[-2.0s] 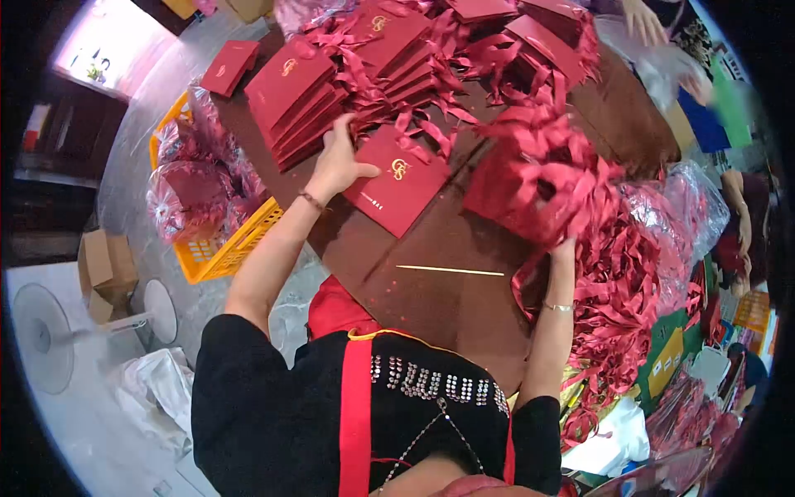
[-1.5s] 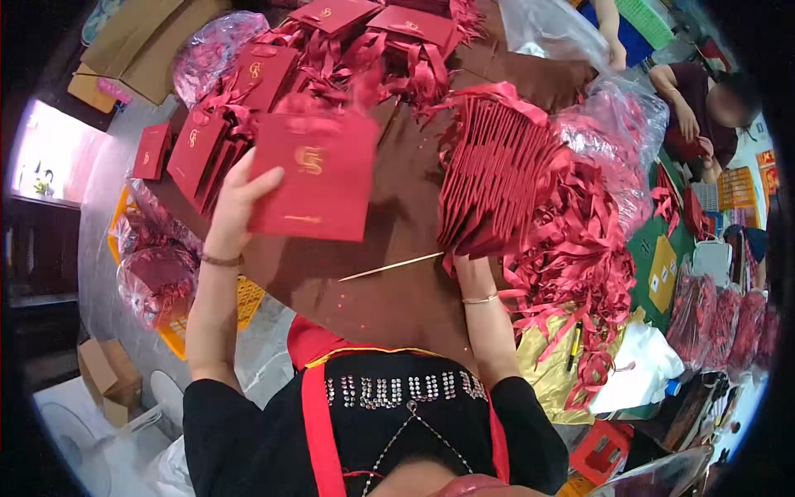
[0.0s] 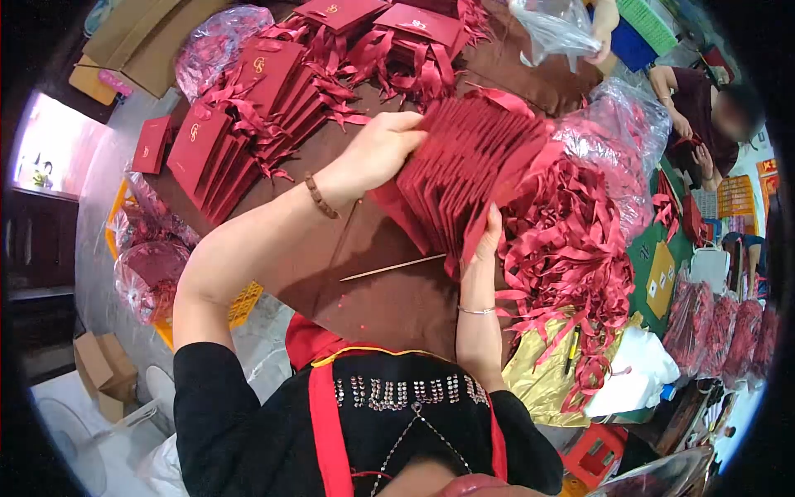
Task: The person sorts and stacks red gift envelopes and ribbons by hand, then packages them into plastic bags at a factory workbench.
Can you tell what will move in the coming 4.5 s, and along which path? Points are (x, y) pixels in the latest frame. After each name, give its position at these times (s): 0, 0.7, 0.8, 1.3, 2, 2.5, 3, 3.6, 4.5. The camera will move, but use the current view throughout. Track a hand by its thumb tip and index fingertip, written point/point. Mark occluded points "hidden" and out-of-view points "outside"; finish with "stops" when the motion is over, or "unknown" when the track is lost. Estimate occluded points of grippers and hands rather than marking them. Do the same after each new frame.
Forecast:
stack of red paper gift bags with ribbon handles: (462, 176) (458, 166) (452, 168) (437, 161) (437, 167) (426, 167) (426, 172) (435, 165) (423, 164)
left hand: (425, 135)/(434, 135) (443, 95)/(446, 110) (447, 99)/(436, 103) (389, 232)/(386, 106) (391, 224)/(409, 165) (386, 214)/(380, 120) (327, 197)/(345, 151) (399, 245)/(443, 178) (388, 177)/(400, 139)
right hand: (495, 207)/(478, 190) (487, 200)/(473, 176) (483, 195)/(474, 171) (474, 168)/(484, 141) (503, 165)/(466, 157) (477, 173)/(460, 161) (477, 158)/(453, 153) (451, 203)/(478, 143) (459, 228)/(472, 211)

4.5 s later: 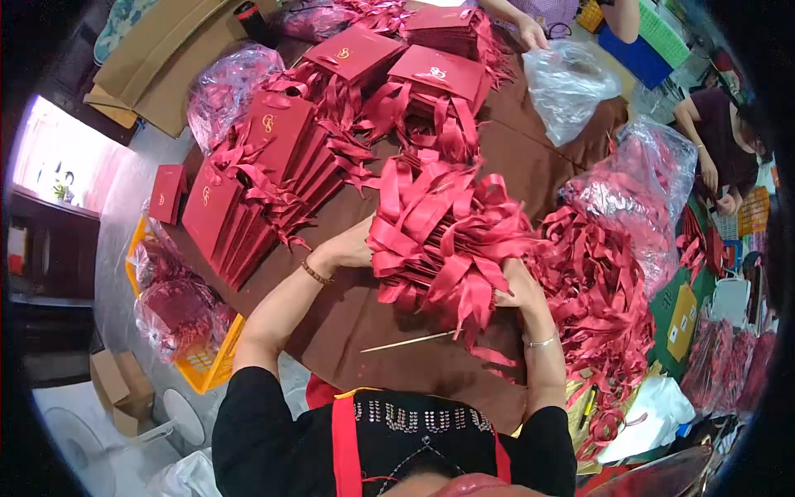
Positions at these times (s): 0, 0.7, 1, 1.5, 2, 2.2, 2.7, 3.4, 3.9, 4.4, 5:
stack of red paper gift bags with ribbon handles: (445, 239) (445, 257) (449, 261) (447, 252) (451, 224) (433, 242) (488, 269) (474, 318) (432, 254) (386, 269) (379, 276)
left hand: (407, 264)/(420, 214) (403, 276)/(416, 227) (407, 273)/(419, 224) (411, 247)/(422, 216) (420, 240)/(413, 202) (420, 226)/(414, 191) (405, 385)/(357, 245) (441, 370)/(379, 321) (395, 286)/(354, 238) (381, 292)/(348, 243) (332, 248)/(357, 229)
right hand: (480, 300)/(495, 279) (469, 267)/(458, 247) (463, 281)/(461, 259) (474, 257)/(463, 237) (488, 230)/(469, 219) (467, 236)/(446, 228) (507, 295)/(476, 261) (474, 349)/(469, 289) (423, 290)/(395, 275) (424, 302)/(399, 229) (428, 315)/(402, 241)

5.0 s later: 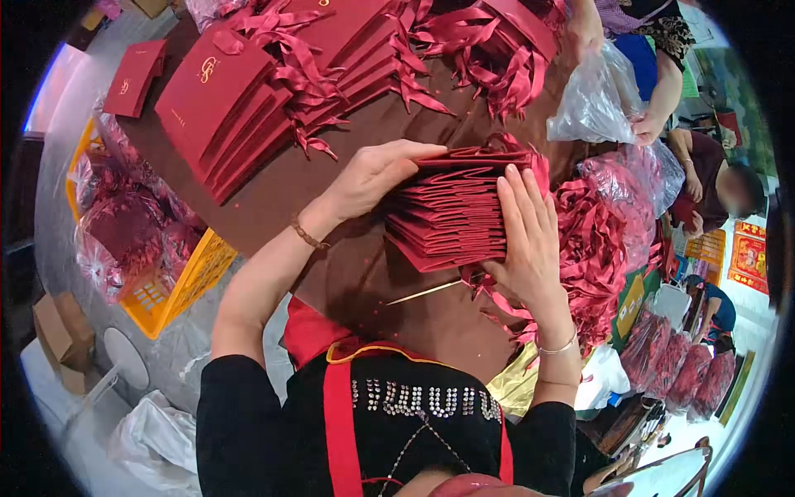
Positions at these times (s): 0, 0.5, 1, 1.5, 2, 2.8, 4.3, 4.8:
left hand: (417, 164)/(437, 148) (417, 188)/(439, 161) (420, 173)/(447, 149) (407, 162)/(419, 139) (403, 203)/(432, 172) (417, 200)/(433, 167) (434, 181)/(456, 146) (418, 169)/(428, 138)
right hand: (487, 256)/(503, 179) (489, 261)/(503, 183) (488, 261)/(502, 182) (487, 263)/(503, 186) (488, 252)/(503, 181) (487, 257)/(491, 182) (484, 262)/(473, 202) (483, 267)/(471, 216)

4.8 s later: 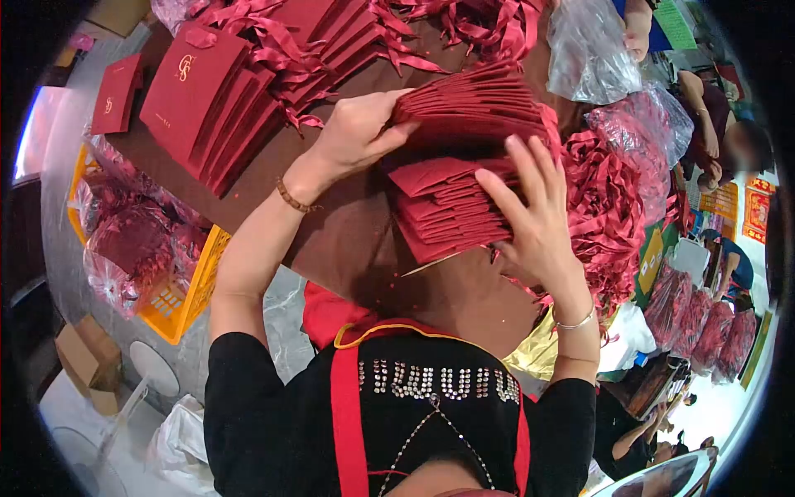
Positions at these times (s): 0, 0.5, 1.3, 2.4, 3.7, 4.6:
stack of red paper gift bags with ribbon handles: (466, 168) (455, 178) (483, 156) (479, 154) (491, 153) (487, 150)
left hand: (415, 129)/(422, 96) (392, 61)/(382, 47) (417, 161)/(445, 123) (441, 118)/(426, 82) (442, 164)/(488, 96) (470, 118)/(448, 64)
right hand: (497, 227)/(478, 171) (509, 232)/(491, 199) (532, 199)/(513, 156) (519, 217)/(496, 197) (518, 201)/(501, 168) (522, 221)/(504, 192)

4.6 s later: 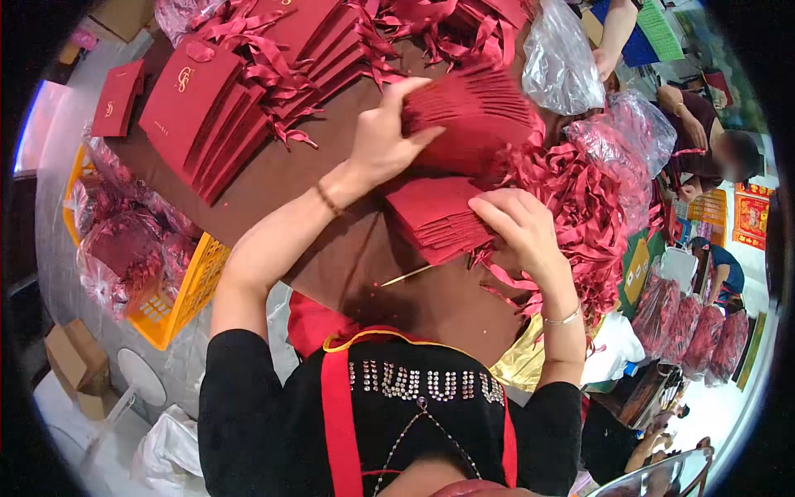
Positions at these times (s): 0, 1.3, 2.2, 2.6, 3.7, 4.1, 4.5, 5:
stack of red paper gift bags with ribbon handles: (460, 162) (460, 167) (467, 177) (495, 178) (459, 185) (469, 179) (456, 174) (458, 164)
left hand: (444, 132)/(423, 81) (410, 193)/(431, 126) (461, 210)/(405, 132) (463, 205)/(438, 142) (440, 199)/(426, 128) (443, 206)/(429, 126) (433, 205)/(418, 118) (444, 187)/(414, 108)
right hand: (495, 230)/(476, 201) (491, 210)/(479, 181) (480, 228)/(496, 138) (597, 159)/(571, 119) (532, 161)/(506, 141) (561, 201)/(527, 149) (554, 192)/(525, 138) (550, 165)/(509, 115)

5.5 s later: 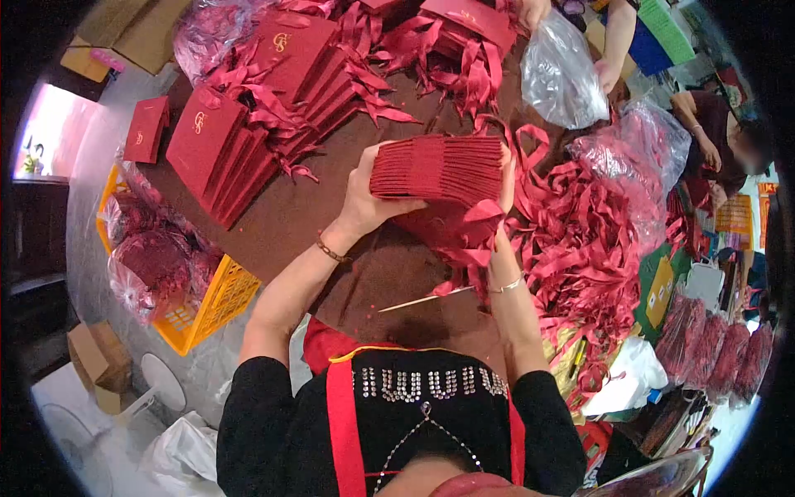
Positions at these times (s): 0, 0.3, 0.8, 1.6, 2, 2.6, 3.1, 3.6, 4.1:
stack of red paper gift bags with ribbon handles: (439, 183) (436, 180) (436, 190) (451, 147) (462, 178) (451, 209) (444, 197) (452, 186) (498, 182)
left hand: (425, 208)/(397, 146) (424, 198)/(393, 137) (410, 166)/(398, 127) (442, 152)/(407, 100) (392, 205)/(391, 171) (426, 259)/(416, 133) (412, 189)/(400, 147) (413, 191)/(414, 164) (470, 140)/(460, 114)
right hand: (514, 159)/(489, 140) (507, 154)/(481, 138) (556, 147)/(512, 126) (474, 210)/(460, 159) (472, 210)/(466, 183) (492, 218)/(473, 198) (490, 200)/(465, 192) (474, 214)/(463, 192) (540, 175)/(530, 150)

